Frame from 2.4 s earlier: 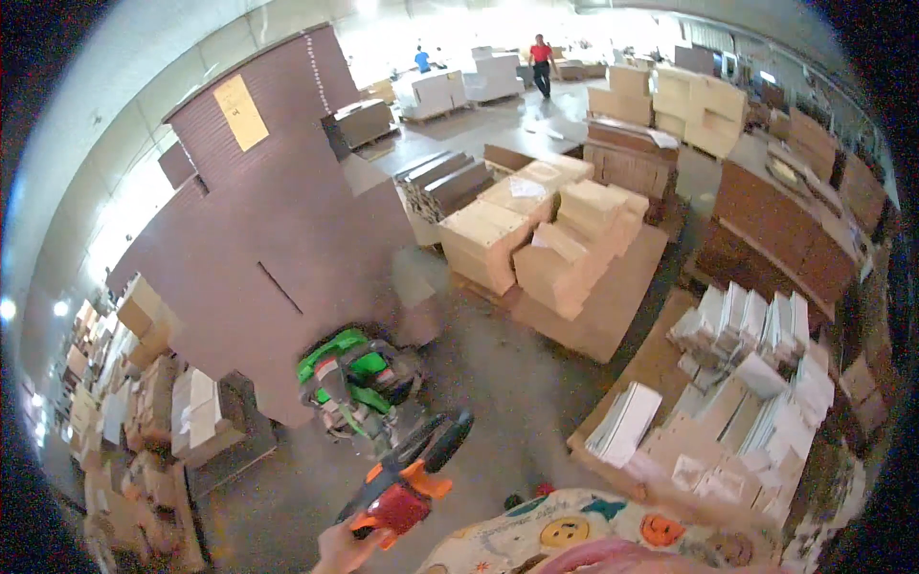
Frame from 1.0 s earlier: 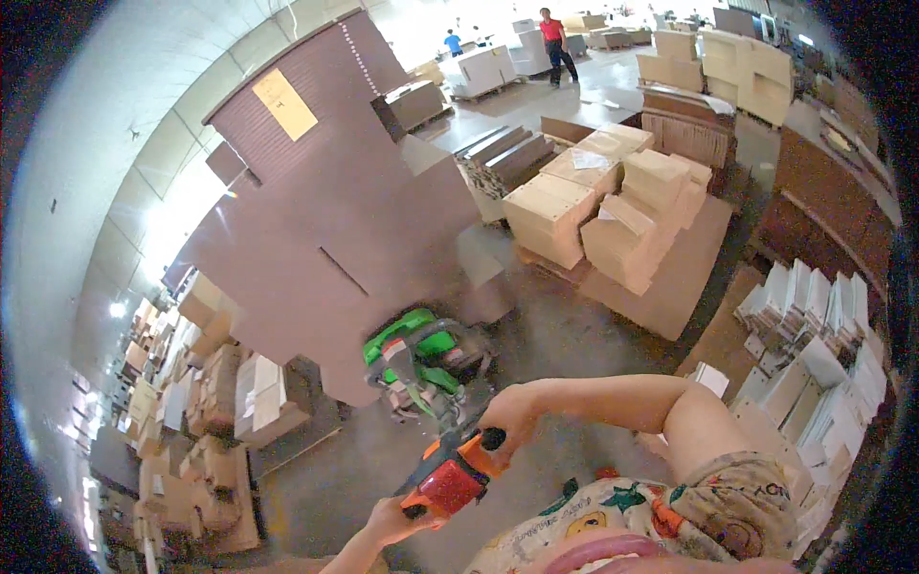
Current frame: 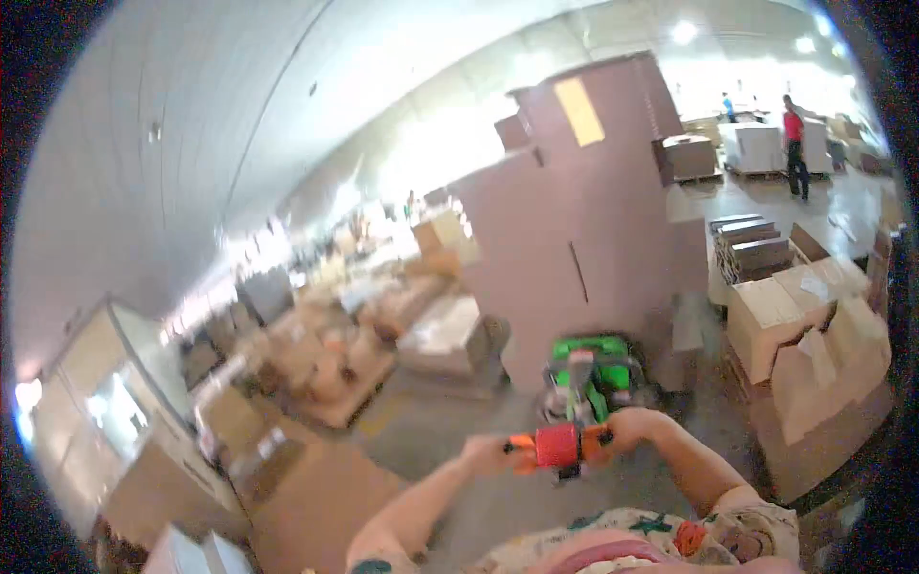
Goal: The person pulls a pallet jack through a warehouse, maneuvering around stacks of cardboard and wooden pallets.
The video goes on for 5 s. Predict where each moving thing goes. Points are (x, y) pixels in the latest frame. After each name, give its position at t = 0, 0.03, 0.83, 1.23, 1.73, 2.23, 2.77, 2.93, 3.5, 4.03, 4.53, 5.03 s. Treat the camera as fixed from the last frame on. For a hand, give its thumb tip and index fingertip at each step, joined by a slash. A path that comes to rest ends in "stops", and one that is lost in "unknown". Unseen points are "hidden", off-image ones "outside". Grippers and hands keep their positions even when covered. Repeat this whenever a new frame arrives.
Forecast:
green pallet jack: (589, 387) (587, 388) (515, 364) (535, 363) (596, 403) (478, 443) (480, 457) (413, 480) (393, 473) (411, 455) (429, 435) (390, 447)
tall stack of flat cardboard sheets with yellow label: (582, 230) (573, 228) (509, 226) (515, 219) (568, 284) (470, 280) (422, 359) (402, 384) (356, 441) (371, 402) (378, 364) (341, 401)
left hand: (528, 464)/(520, 450) (522, 463)/(513, 449) (435, 486)/(445, 474) (429, 492)/(421, 471) (473, 512)/(474, 498) (413, 535)/(416, 520) (395, 532)/(397, 519) (371, 538)/(370, 525) (359, 530)/(361, 522) (361, 529)/(357, 521) (378, 536)/(375, 526) (379, 542)/(384, 530)
right hand: (600, 467)/(609, 449) (596, 465)/(604, 446) (504, 493)/(530, 476) (492, 503)/(516, 480) (556, 522)/(567, 495) (472, 566)/(495, 545) (444, 567)/(459, 549) (415, 567)/(432, 547) (403, 560)/(422, 544) (413, 559)/(433, 544) (430, 559)/(451, 540) (448, 569)/(466, 540)

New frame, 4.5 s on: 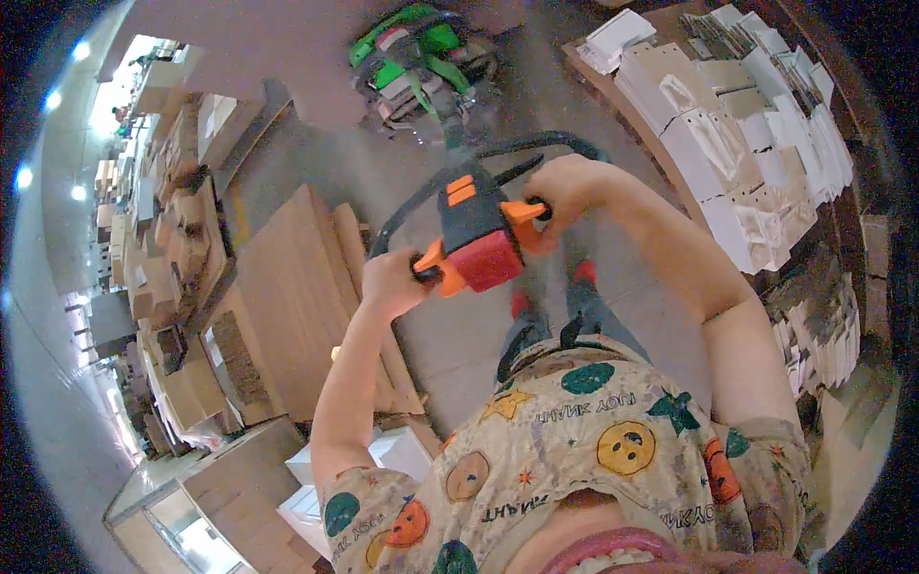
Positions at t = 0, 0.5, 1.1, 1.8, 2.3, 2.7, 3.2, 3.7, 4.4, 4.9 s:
green pallet jack: (431, 89) (373, 143) (355, 249) (400, 225) (444, 189) (455, 182) (417, 203) (354, 391) (368, 468) (399, 510)
tall stack of flat cardboard sheets with yellow label: (302, 36) (258, 143) (231, 121) (253, 143) (311, 34) (320, 12) (278, 105) (273, 369) (300, 457) (342, 511)
left hand: (438, 275)/(421, 267) (454, 279)/(435, 262) (434, 368)/(421, 345) (414, 369)/(395, 333) (371, 353)/(349, 327) (360, 346)/(351, 323) (393, 351)/(368, 328) (371, 465)/(352, 438) (404, 514)/(387, 493) (447, 545)/(430, 527)
right hand: (550, 251)/(542, 214) (570, 252)/(557, 205) (532, 327)/(525, 295) (490, 367)/(496, 332) (445, 376)/(459, 338) (446, 378)/(462, 348) (464, 357)/(479, 325) (427, 474)/(435, 451) (451, 523)/(451, 499) (498, 545)/(494, 532)

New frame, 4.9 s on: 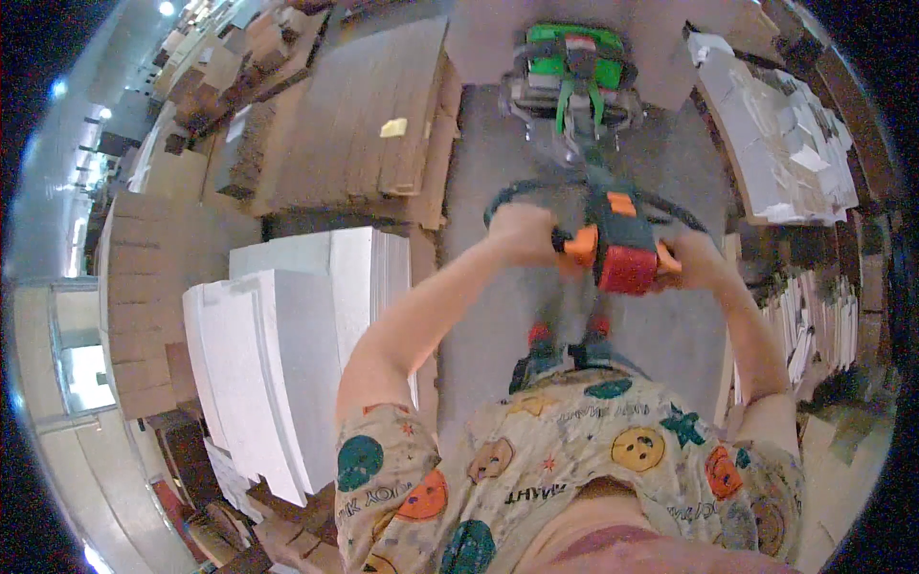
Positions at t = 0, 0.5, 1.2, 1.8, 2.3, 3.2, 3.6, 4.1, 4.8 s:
green pallet jack: (577, 103) (659, 139) (676, 141) (423, 224) (601, 157) (559, 160) (654, 195) (650, 195) (665, 198)
tall stack of flat cardboard sheets with yellow label: (553, 14) (659, 39) (638, 55) (450, 133) (543, 111) (510, 109) (636, 120) (621, 119) (632, 147)
left hand: (569, 275)/(540, 245) (627, 332)/(600, 300) (664, 298)/(633, 276) (448, 354)/(433, 333) (587, 270)/(564, 256) (565, 285)/(544, 271) (655, 312)/(627, 298) (652, 307)/(627, 290) (636, 305)/(614, 289)
right hand: (655, 288)/(655, 254) (695, 326)/(697, 294) (720, 290)/(722, 274) (534, 347)/(536, 318) (645, 260)/(646, 244) (630, 276)/(631, 258) (695, 293)/(695, 280) (692, 300)/(693, 282) (679, 296)/(681, 284)

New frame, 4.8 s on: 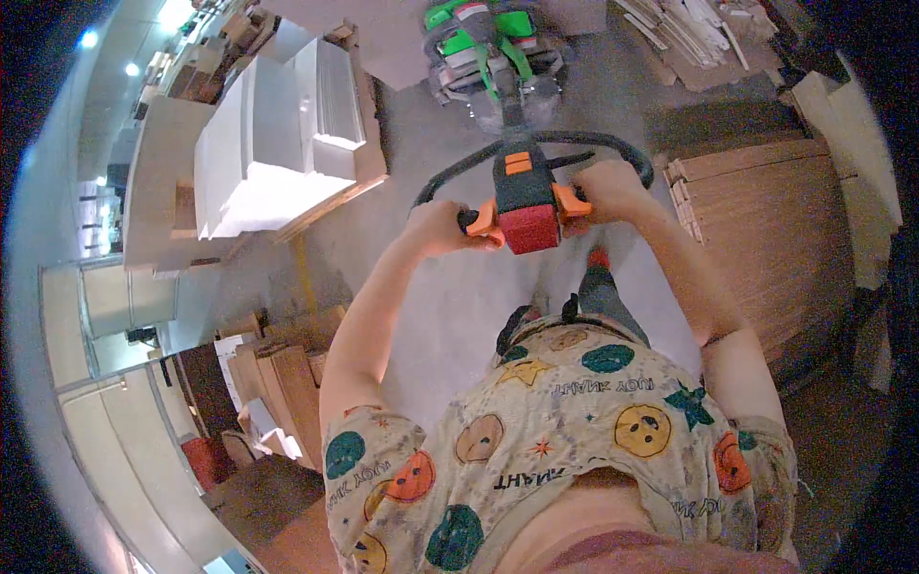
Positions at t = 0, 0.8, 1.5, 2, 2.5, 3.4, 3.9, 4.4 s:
green pallet jack: (500, 65) (543, 88) (546, 95) (544, 113) (538, 110) (562, 155) (603, 147) (608, 156)
tall stack of flat cardboard sheets with yellow label: (388, 26) outside outside (474, 0) (443, 72) (467, 54) outside outside
left hand: (492, 251)/(460, 232) (517, 255)/(484, 234) (526, 282)/(488, 261) (517, 315)/(482, 294) (494, 303)/(467, 276) (531, 337)/(504, 307) (506, 326)/(492, 296) (522, 307)/(500, 278)
right hand: (581, 218)/(586, 194) (601, 239)/(606, 208) (602, 277)/(616, 240) (599, 306)/(607, 282) (567, 304)/(573, 239) (620, 334)/(583, 265) (595, 325)/(603, 299) (603, 304)/(610, 278)

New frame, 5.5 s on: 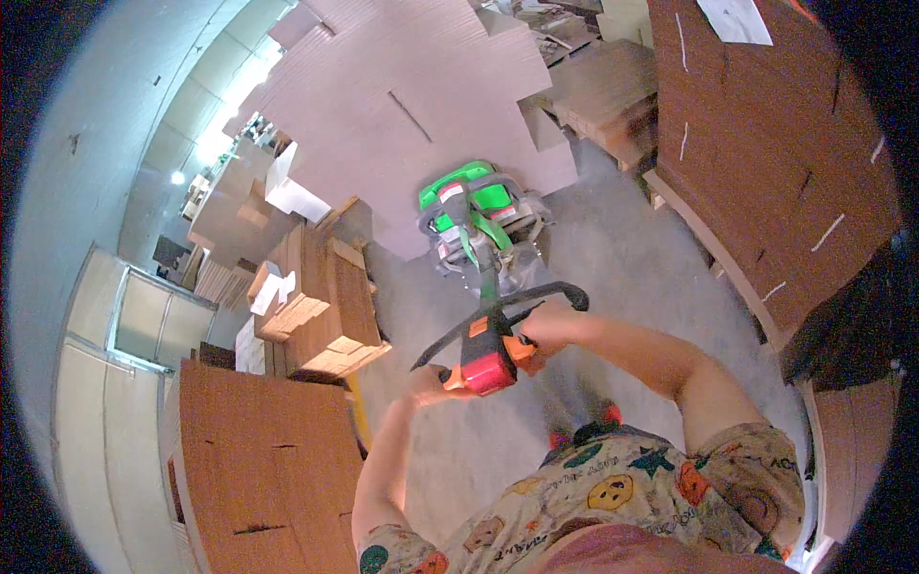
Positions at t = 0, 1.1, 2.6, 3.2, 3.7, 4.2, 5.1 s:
green pallet jack: (481, 232) (560, 261) (464, 315) (402, 414) (417, 431) (431, 442) (430, 459)
tall stack of flat cardboard sheets with yellow label: (402, 100) (493, 131) (384, 173) (364, 351) (403, 369) (416, 397) (392, 417)
left hand: (473, 400)/(447, 388) (529, 448)/(513, 433) (497, 506)/(468, 489) (464, 514)/(446, 498) (488, 530)/(467, 513) (493, 524)/(470, 517) (459, 526)/(457, 527)
right hand: (539, 375)/(541, 346) (605, 423)/(605, 395) (571, 480)/(578, 447) (519, 501)/(523, 471) (541, 504)/(542, 474) (541, 504)/(545, 476) (515, 502)/(541, 484)

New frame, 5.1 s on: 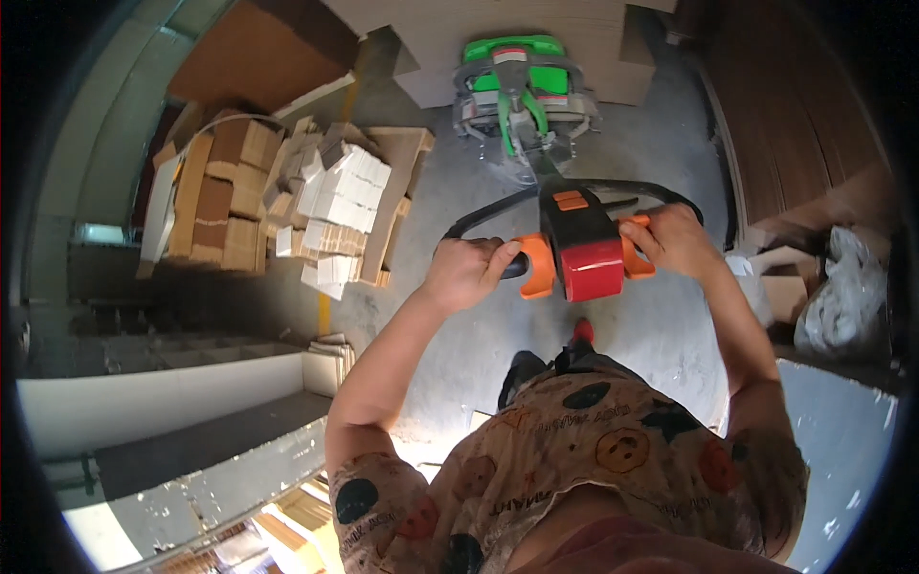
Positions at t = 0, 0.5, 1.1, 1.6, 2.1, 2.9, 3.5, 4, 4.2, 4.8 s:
green pallet jack: (520, 115) (522, 110) (521, 88) (522, 57) (521, 58) (513, 76) (518, 103) (524, 123) (523, 129) (555, 123)
tall stack of flat cardboard sheets with yellow label: (510, 20) (504, 18) outside outside outside outside (533, 1) (552, 14) (549, 20) (517, 29)
left hand: (516, 247)/(497, 265) (537, 266)/(512, 279) (465, 217)/(449, 217) (488, 193)/(469, 169) (480, 192)/(454, 173) (550, 214)/(509, 202) (607, 261)/(557, 240) (586, 278)/(586, 259) (574, 272)/(570, 259) (531, 258)/(519, 245)
right hand: (618, 233)/(643, 235) (641, 255)/(657, 241) (558, 233)/(588, 227) (563, 203)/(579, 180) (554, 186)/(560, 163) (622, 195)/(618, 163) (683, 227)/(673, 198) (702, 262)/(700, 229) (690, 262)/(691, 228) (641, 265)/(651, 232)

